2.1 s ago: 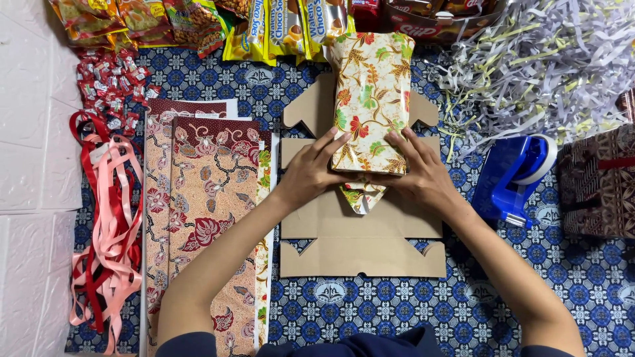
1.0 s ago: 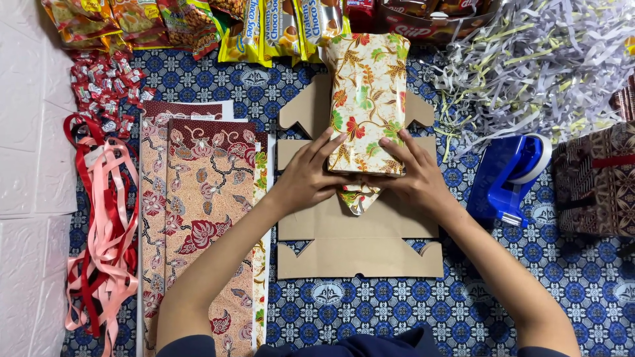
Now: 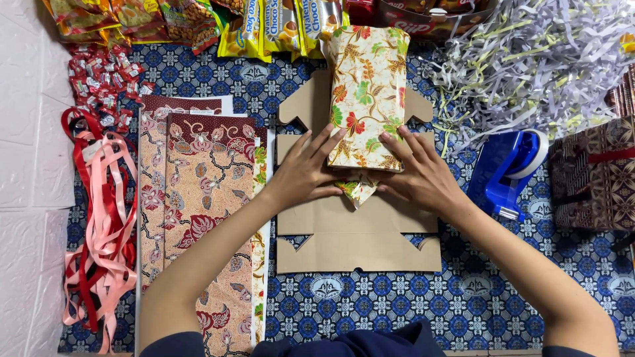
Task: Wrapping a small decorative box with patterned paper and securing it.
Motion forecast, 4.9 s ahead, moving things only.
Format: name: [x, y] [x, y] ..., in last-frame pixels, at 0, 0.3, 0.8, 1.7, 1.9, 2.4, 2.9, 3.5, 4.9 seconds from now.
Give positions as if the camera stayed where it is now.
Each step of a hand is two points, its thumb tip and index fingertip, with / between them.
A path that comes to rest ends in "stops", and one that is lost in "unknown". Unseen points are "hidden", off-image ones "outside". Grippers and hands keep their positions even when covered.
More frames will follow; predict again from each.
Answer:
box wrapped in cream floral paper: [367, 102] [367, 102] [367, 102] [368, 101] [367, 101] [368, 101] [367, 101] [367, 100] [366, 122]
left hand: [345, 195]/[334, 179] [348, 187]/[339, 176] [349, 177]/[342, 170] [348, 169]/[347, 161] [346, 169]/[343, 165] [348, 174]/[349, 171] [344, 174]/[351, 170] [343, 169]/[364, 168] [346, 194]/[366, 186]
right hand: [374, 190]/[374, 177] [368, 196]/[379, 179] [375, 173]/[369, 174] [380, 169]/[382, 158] [381, 169]/[381, 160] [380, 167]/[376, 175] [386, 166]/[370, 175] [386, 166]/[366, 170] [390, 190]/[369, 192]

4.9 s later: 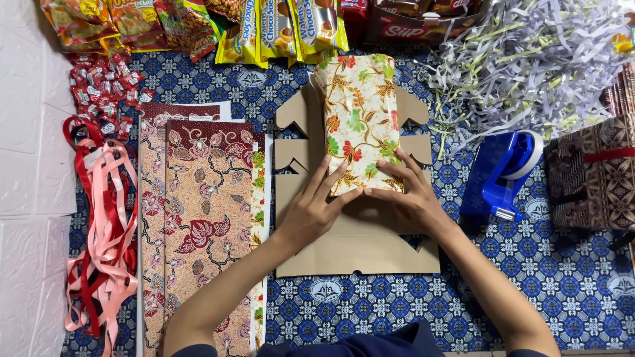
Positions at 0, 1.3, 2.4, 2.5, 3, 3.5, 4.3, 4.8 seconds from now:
left hand: [343, 198]/[362, 189] [334, 203]/[356, 194] stops
right hand: [386, 193]/[365, 195] [446, 196]/[430, 188] [517, 222]/[509, 234] [507, 229]/[499, 238] [491, 225]/[493, 238] [415, 223]/[414, 220] [368, 200]/[369, 192] [368, 197]/[377, 170]

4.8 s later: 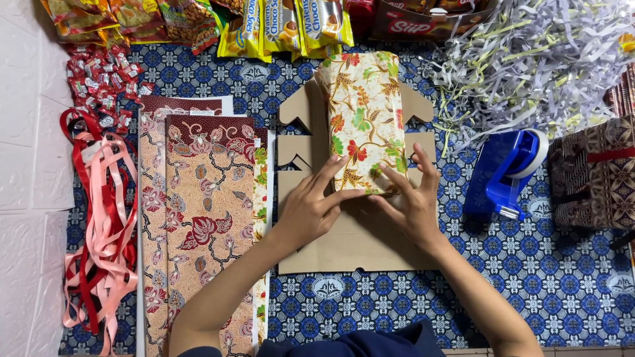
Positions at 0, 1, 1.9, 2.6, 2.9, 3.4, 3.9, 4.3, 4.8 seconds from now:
box wrapped in cream floral paper: [364, 124] [365, 125] [387, 149] [369, 190] [367, 137] [357, 135] stops
left hand: [334, 202]/[362, 194] [335, 200]/[362, 194] [325, 214]/[334, 164] [256, 157]/[268, 113] [297, 169]/[293, 128] [323, 150]/[323, 123] [324, 152]/[318, 134] [325, 153]/[317, 125] [339, 167]/[317, 127]
right hand: [373, 195]/[383, 167] [392, 195]/[372, 183] [418, 192]/[421, 194] [387, 185]/[390, 143] [403, 134]/[406, 108] [394, 147]/[392, 127] [389, 148]/[395, 129] [389, 153]/[396, 133] [377, 173]/[393, 128]

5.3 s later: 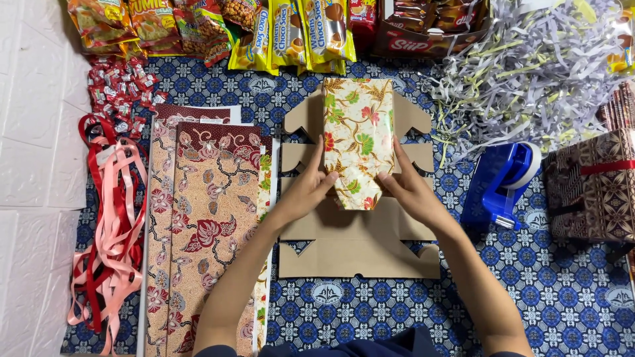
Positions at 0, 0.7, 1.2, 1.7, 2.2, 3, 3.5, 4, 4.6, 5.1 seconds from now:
left hand: [333, 173]/[321, 140] [316, 184]/[333, 143] [335, 195]/[329, 138] [330, 195]/[336, 139] [325, 196]/[334, 137] [324, 193]/[331, 139] [318, 186]/[335, 140] [319, 179]/[343, 144] [325, 168]/[348, 164] [332, 172]/[350, 175]
right hand: [378, 171]/[390, 131] [384, 174]/[392, 134] [359, 188]/[386, 125] [389, 202]/[391, 166] [356, 229]/[343, 214] [418, 200]/[414, 204] [385, 180]/[389, 154] [378, 177]/[364, 157] [375, 177]/[362, 168] [382, 168]/[359, 172]

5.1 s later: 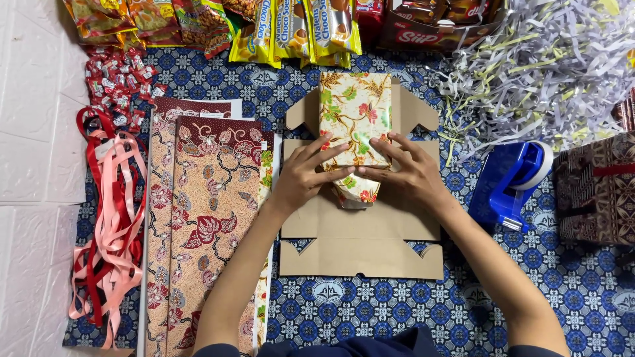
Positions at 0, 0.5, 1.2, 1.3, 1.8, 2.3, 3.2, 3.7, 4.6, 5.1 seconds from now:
left hand: [334, 170]/[354, 174] [334, 177]/[355, 171] [333, 179]/[354, 168] [334, 183]/[355, 171] [344, 185]/[356, 179] [334, 177]/[346, 165] [333, 166]/[350, 168] [334, 181]/[350, 175] [334, 184]/[340, 173] [337, 188]/[329, 173]
right hand: [386, 165]/[363, 170] [380, 188]/[358, 175] [372, 185]/[364, 179] [372, 183]/[366, 182] [371, 185]/[369, 183] [402, 168]/[390, 156] [375, 169]/[357, 170] [374, 170]/[353, 175] [384, 172]/[353, 174] [384, 177]/[354, 175]

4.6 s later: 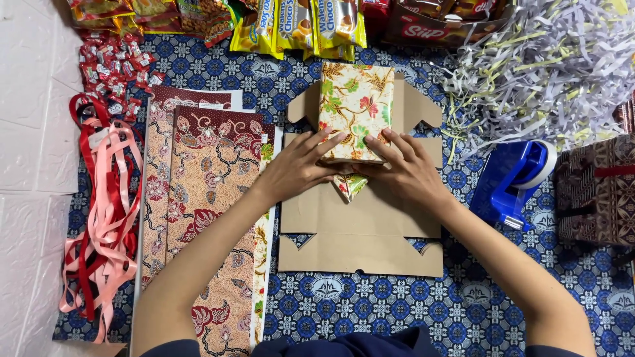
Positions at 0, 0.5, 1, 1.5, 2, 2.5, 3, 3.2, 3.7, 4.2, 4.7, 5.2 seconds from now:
box wrapped in cream floral paper: [356, 119] [357, 119] [356, 116] [368, 173] [370, 195] stops
left hand: [336, 179]/[342, 168] [339, 183]/[332, 168] [341, 187]/[334, 169] [356, 209]/[347, 192] [349, 199]/[347, 206] [342, 225]/[332, 203] [349, 218]/[337, 207] [355, 219]/[338, 206] [354, 218]/[348, 203] [351, 222]/[351, 205] [349, 219]/[358, 202] [348, 218]/[345, 212]
right hand: [386, 168]/[356, 169] [387, 173]/[357, 171] [366, 175]/[361, 168] [398, 186]/[397, 200] [382, 215]/[397, 206] [400, 229]/[421, 193] [397, 219]/[404, 207] [396, 216]/[401, 206] [398, 219]/[397, 205] [397, 220]/[393, 206] [395, 219]/[394, 207] [394, 221]/[420, 176]

